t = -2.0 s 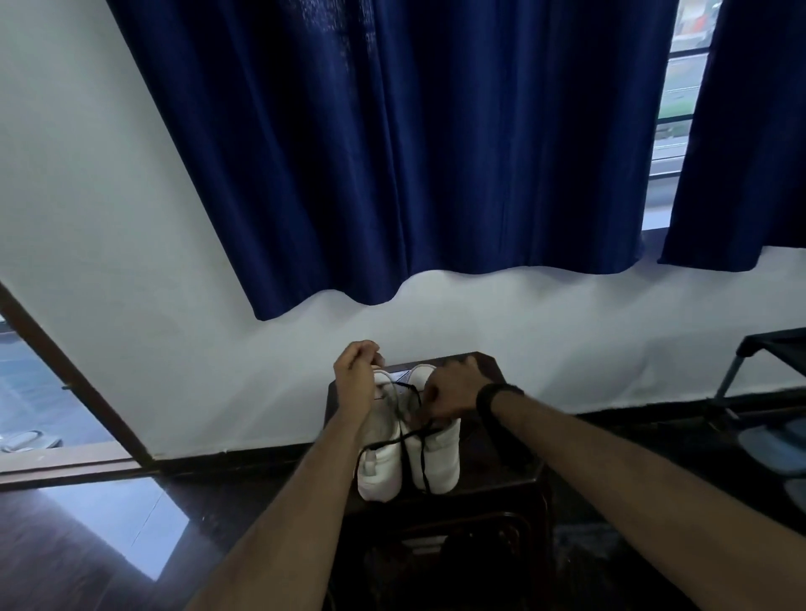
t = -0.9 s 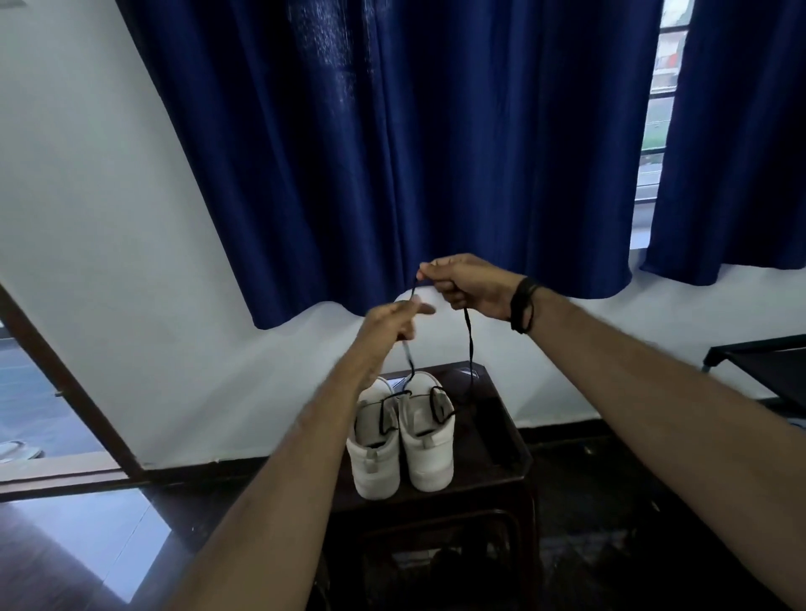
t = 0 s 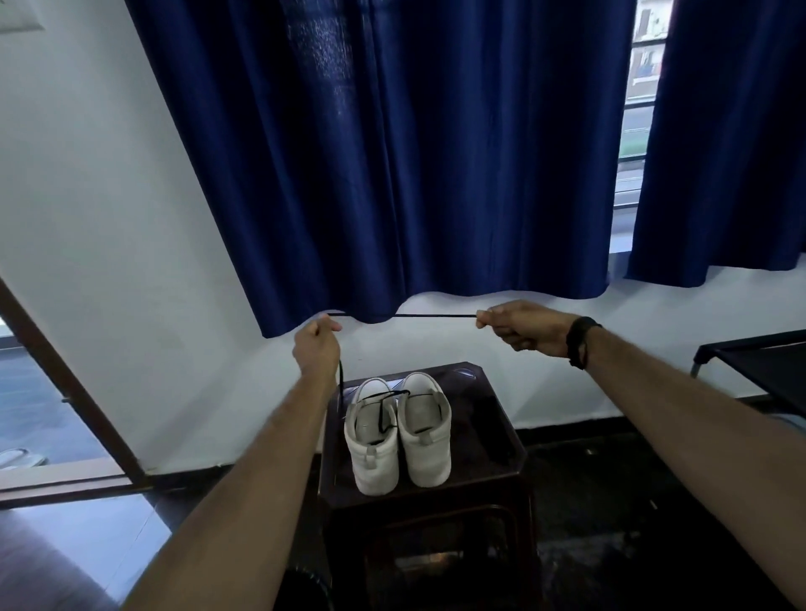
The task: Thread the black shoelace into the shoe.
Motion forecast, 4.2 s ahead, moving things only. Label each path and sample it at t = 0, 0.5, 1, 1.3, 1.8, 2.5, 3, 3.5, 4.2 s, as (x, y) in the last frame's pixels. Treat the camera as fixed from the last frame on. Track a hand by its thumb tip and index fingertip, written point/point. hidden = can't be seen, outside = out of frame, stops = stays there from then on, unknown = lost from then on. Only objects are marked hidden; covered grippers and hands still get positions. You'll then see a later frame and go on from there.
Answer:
black shoelace: (405, 315) (442, 359) (442, 362) (442, 363) (432, 372) (434, 381) (432, 382) (433, 380) (423, 381)
left hand: (322, 321)/(342, 328) (425, 334)/(427, 346) (437, 363)/(441, 372) (439, 370)/(442, 372) (439, 370)/(433, 377) (433, 392)/(430, 388) (432, 392)/(433, 388) (438, 390)/(430, 390) (426, 393)/(424, 399)
right hand: (478, 313)/(478, 330) (467, 325)/(464, 322) (438, 337)/(433, 333) (436, 341)/(432, 338) (449, 379)/(433, 371) (454, 391)/(444, 394) (447, 392)/(436, 391) (448, 390)/(445, 370) (452, 390)/(443, 363)

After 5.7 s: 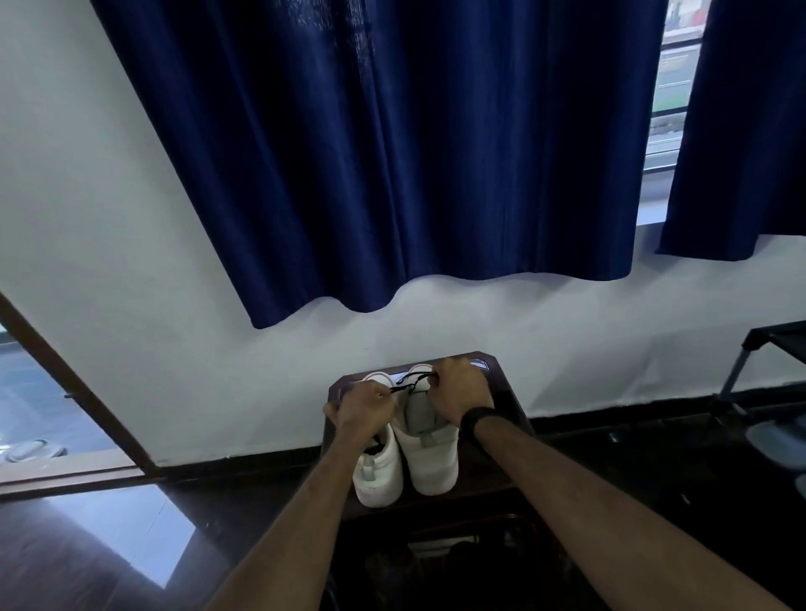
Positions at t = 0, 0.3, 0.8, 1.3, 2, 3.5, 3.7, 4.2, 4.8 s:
black shoelace: (407, 383) (399, 383) (399, 385) (396, 374) (388, 358) (416, 372) stops
left hand: (397, 395)/(396, 406) (386, 402)/(392, 397) (393, 406)/(389, 393) (393, 404)/(379, 374) (349, 326)/(358, 337) (407, 339)/(413, 335) (403, 342)/(405, 336) (408, 349)/(411, 342) (406, 348)/(410, 345)
right hand: (436, 379)/(437, 378) (416, 379)/(420, 370) (415, 374)/(426, 365) (415, 372)/(412, 376) (418, 372)/(414, 375) (411, 335)/(408, 322) (412, 339)/(422, 325) (416, 348)/(416, 345) (418, 354)/(411, 341)

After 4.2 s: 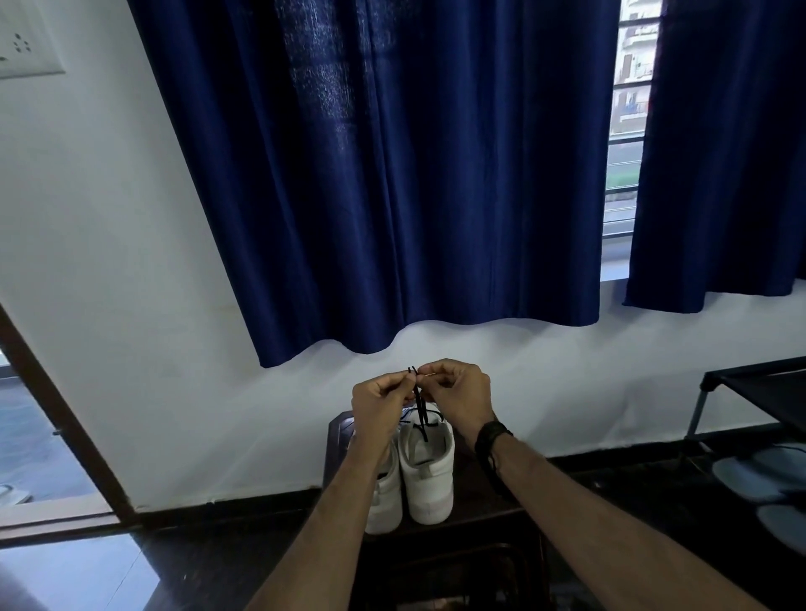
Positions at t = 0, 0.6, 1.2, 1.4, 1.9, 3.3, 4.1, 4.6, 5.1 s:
black shoelace: (421, 406) (419, 406) (405, 352) (405, 343) (405, 343) (401, 333) (416, 307) (394, 390) (428, 396)
white sneaker: (427, 464) (427, 464) (426, 461) (424, 464) (424, 465) (440, 455) (445, 461) stops
left hand: (412, 380)/(414, 374) (410, 380)/(414, 376) (381, 285)/(389, 287) (384, 267)/(392, 270) (388, 260)/(395, 263) (371, 224)/(381, 231) (394, 162)/(404, 165) (364, 288)/(341, 259) (420, 380)/(413, 396)
right hand: (419, 379)/(419, 376) (421, 384)/(414, 373) (401, 468)/(410, 434) (399, 462)/(437, 412) (408, 473)/(426, 442) (441, 479)/(448, 459) (414, 417)/(450, 372) (414, 384)/(412, 400) (423, 407)/(432, 392)

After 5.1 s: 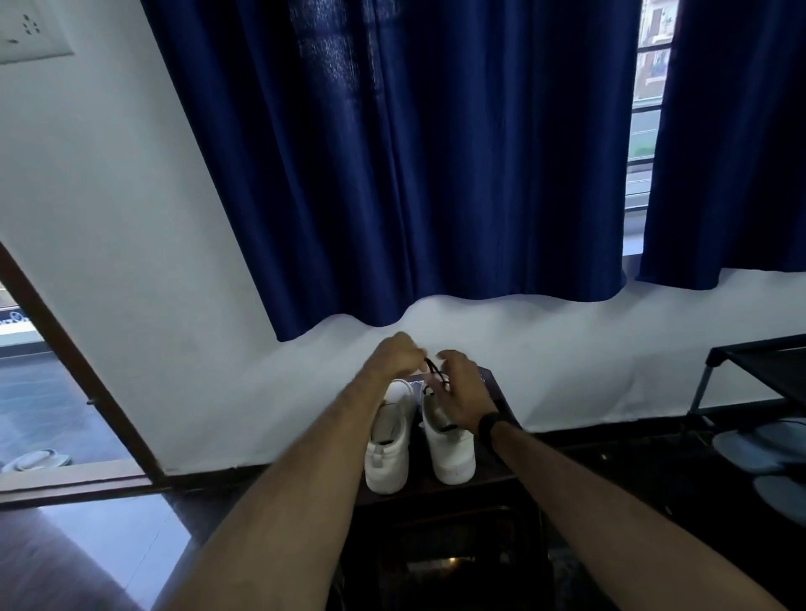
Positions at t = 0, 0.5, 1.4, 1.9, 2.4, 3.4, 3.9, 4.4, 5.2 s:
black shoelace: (432, 369) (432, 344) (427, 432) (444, 439) (459, 427) (453, 419) (451, 406) (425, 401) (425, 397)
left hand: (424, 354)/(418, 369) (425, 312)/(423, 328) (441, 427)/(438, 447) (448, 453)/(448, 472) (462, 395)/(476, 412) (437, 377)/(424, 396) (439, 382)/(427, 393) (424, 404)/(421, 402) (419, 406)/(428, 404)
right hand: (428, 380)/(437, 366) (422, 420)/(451, 394) (446, 395)/(433, 406) (459, 417)/(457, 410) (461, 369)/(450, 358) (441, 388)/(438, 392) (467, 374)/(455, 371) (439, 384)/(434, 384) (442, 383)/(442, 382)

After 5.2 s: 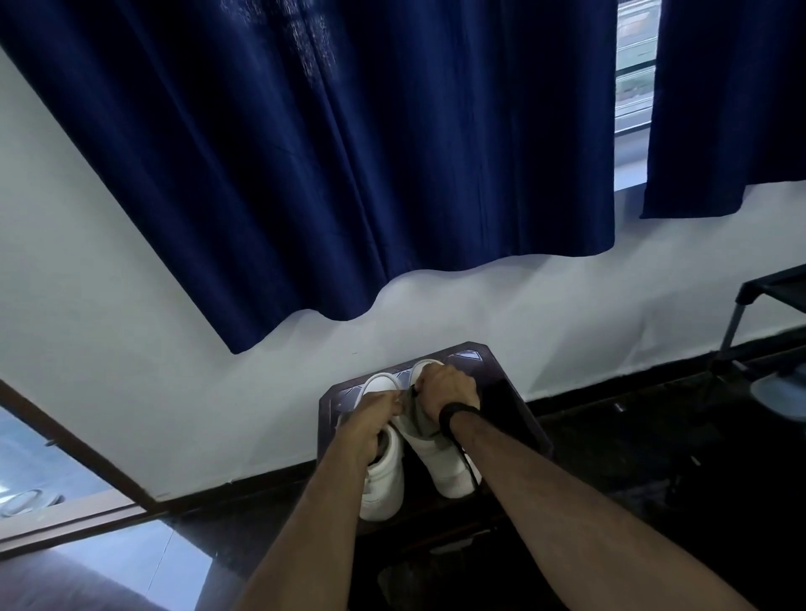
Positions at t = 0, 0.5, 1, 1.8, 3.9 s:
left hand: (407, 407)/(417, 401) (406, 398)/(404, 400) (403, 397)/(410, 396) (403, 409)/(409, 401) (364, 368)/(369, 369)

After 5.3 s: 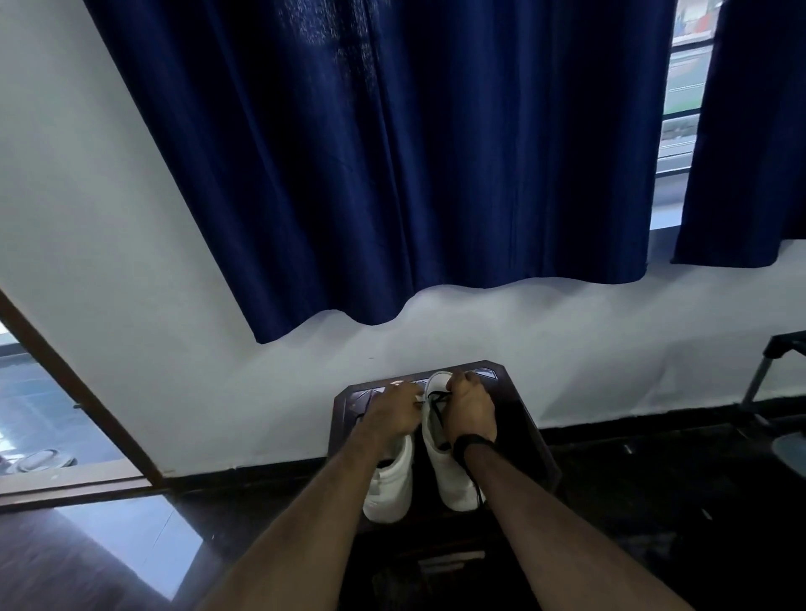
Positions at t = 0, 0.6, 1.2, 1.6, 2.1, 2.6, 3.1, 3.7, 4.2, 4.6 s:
black shoelace: (433, 401) (436, 400) (439, 411) (440, 408) (441, 385) (434, 402) (444, 394) (453, 396) (460, 395) (461, 397)
left hand: (412, 408)/(419, 407) (430, 386)/(419, 409) (421, 410)/(421, 423) (421, 411)/(421, 417) (456, 359)/(464, 359) (437, 342)/(448, 349) (428, 363)/(431, 353) (442, 371)/(441, 382) (442, 393)/(446, 392) (452, 393)/(452, 397)
right hand: (454, 397)/(454, 382) (455, 394)/(455, 383) (471, 388)/(459, 380) (440, 422)/(463, 408) (449, 339)/(445, 361) (442, 367)/(446, 388) (477, 375)/(472, 385) (463, 407)/(471, 407) (480, 397)/(474, 403) (463, 396)/(466, 400)

